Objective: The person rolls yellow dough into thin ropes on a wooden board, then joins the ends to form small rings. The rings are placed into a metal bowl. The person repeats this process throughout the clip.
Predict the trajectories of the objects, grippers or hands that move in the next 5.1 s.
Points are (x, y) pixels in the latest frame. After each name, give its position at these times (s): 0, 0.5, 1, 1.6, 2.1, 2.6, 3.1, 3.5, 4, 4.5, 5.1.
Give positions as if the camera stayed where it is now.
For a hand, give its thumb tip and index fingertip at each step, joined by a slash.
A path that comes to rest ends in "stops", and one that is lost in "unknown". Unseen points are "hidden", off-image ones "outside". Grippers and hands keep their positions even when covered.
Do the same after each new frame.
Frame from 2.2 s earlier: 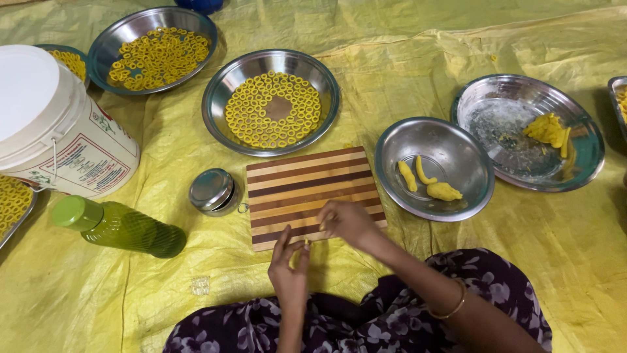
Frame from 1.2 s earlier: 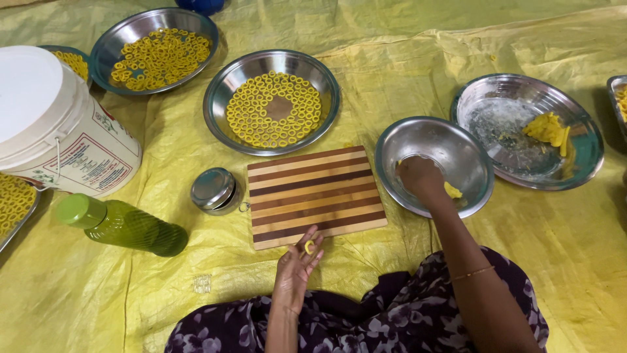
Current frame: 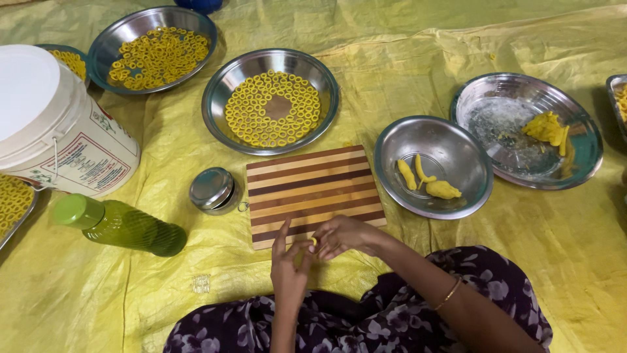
small yellow dough ring: (313, 241) (314, 245) (311, 246) (296, 155) (269, 97) hidden hidden hidden hidden hidden hidden
left hand: (311, 252)/(313, 246) (312, 254)/(311, 247) (293, 242)/(290, 237) (271, 230)/(278, 226) (281, 244)/(285, 235) (281, 239)/(288, 231) (281, 237)/(287, 231) (277, 232)/(282, 225) (280, 232)/(286, 225) (277, 243)/(285, 233) (271, 249)/(279, 237)
right hand: (325, 243)/(316, 240) (320, 252)/(306, 245) (316, 249)/(306, 243) (300, 160)/(294, 152) (270, 91)/(267, 89) (273, 96)/(266, 91) (272, 93)/(266, 94) (273, 101)/(269, 92) (394, 148)/(387, 143) (423, 202)/(420, 195) (416, 188)/(418, 184)

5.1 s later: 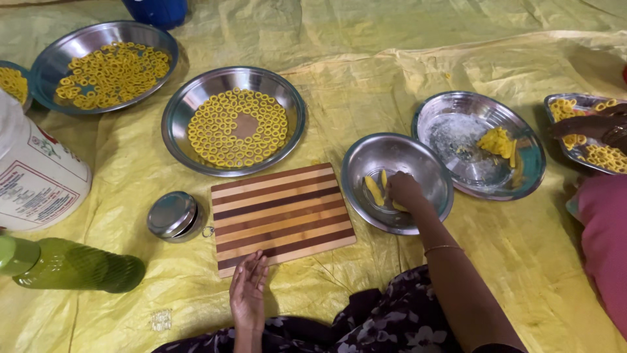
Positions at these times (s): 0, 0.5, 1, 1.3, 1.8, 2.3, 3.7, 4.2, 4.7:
thick yellow dough strip: (373, 190) (373, 190) (374, 178) (374, 177) (372, 183) stops
small yellow dough piece: hidden hidden hidden hidden hidden hidden hidden (278, 286) (269, 266)
left hand: (244, 268)/(253, 255) (247, 264)/(255, 251) (246, 262)/(254, 249) (249, 260)/(256, 249) (249, 260)/(256, 249) (250, 260)/(257, 249) (250, 256)/(258, 245) (249, 262)/(274, 241) (270, 263)/(267, 234)
right hand: (389, 197)/(390, 192) (382, 195)/(387, 192) (383, 185)/(389, 178) (384, 178)/(386, 174) (382, 184)/(385, 186) (388, 190)/(388, 191) (384, 168)/(375, 166) (284, 283)/(280, 279) (292, 260)/(272, 258)

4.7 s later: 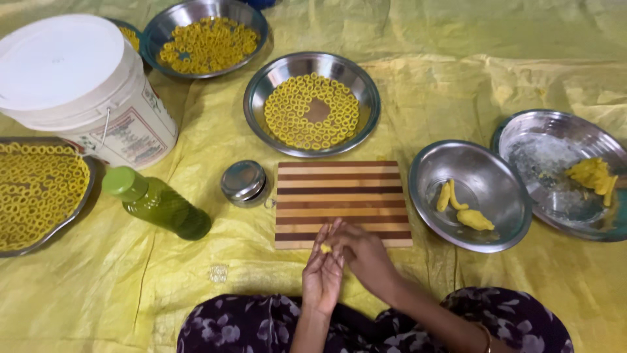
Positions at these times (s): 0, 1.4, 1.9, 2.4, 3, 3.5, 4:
small yellow dough piece: (325, 248) hidden hidden (341, 286) (340, 286) (339, 287) hidden
left hand: (327, 245)/(327, 217) (311, 272)/(338, 244) (309, 267)/(332, 240) (311, 265)/(346, 242) (314, 260)/(345, 238) (311, 262)/(349, 241) (313, 267)/(348, 249)
right hand: (349, 247)/(331, 241) (324, 241)/(342, 201) (320, 250)/(329, 216) (322, 236)/(336, 204) (329, 237)/(340, 207) (321, 250)/(328, 216) (323, 257)/(324, 227)

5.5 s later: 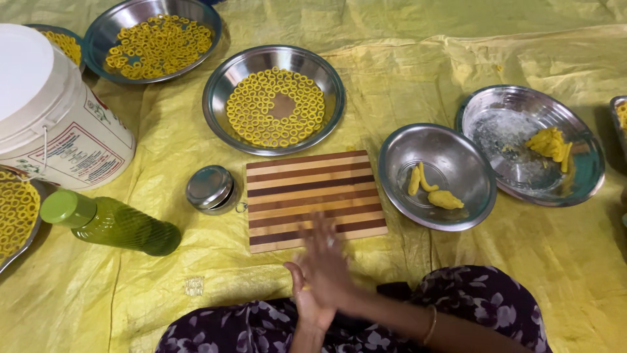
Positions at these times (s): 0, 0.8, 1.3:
small yellow dough piece: (309, 288) (326, 289) hidden
right hand: (294, 257)/(302, 220) (288, 250)/(305, 207) (288, 259)/(294, 223)

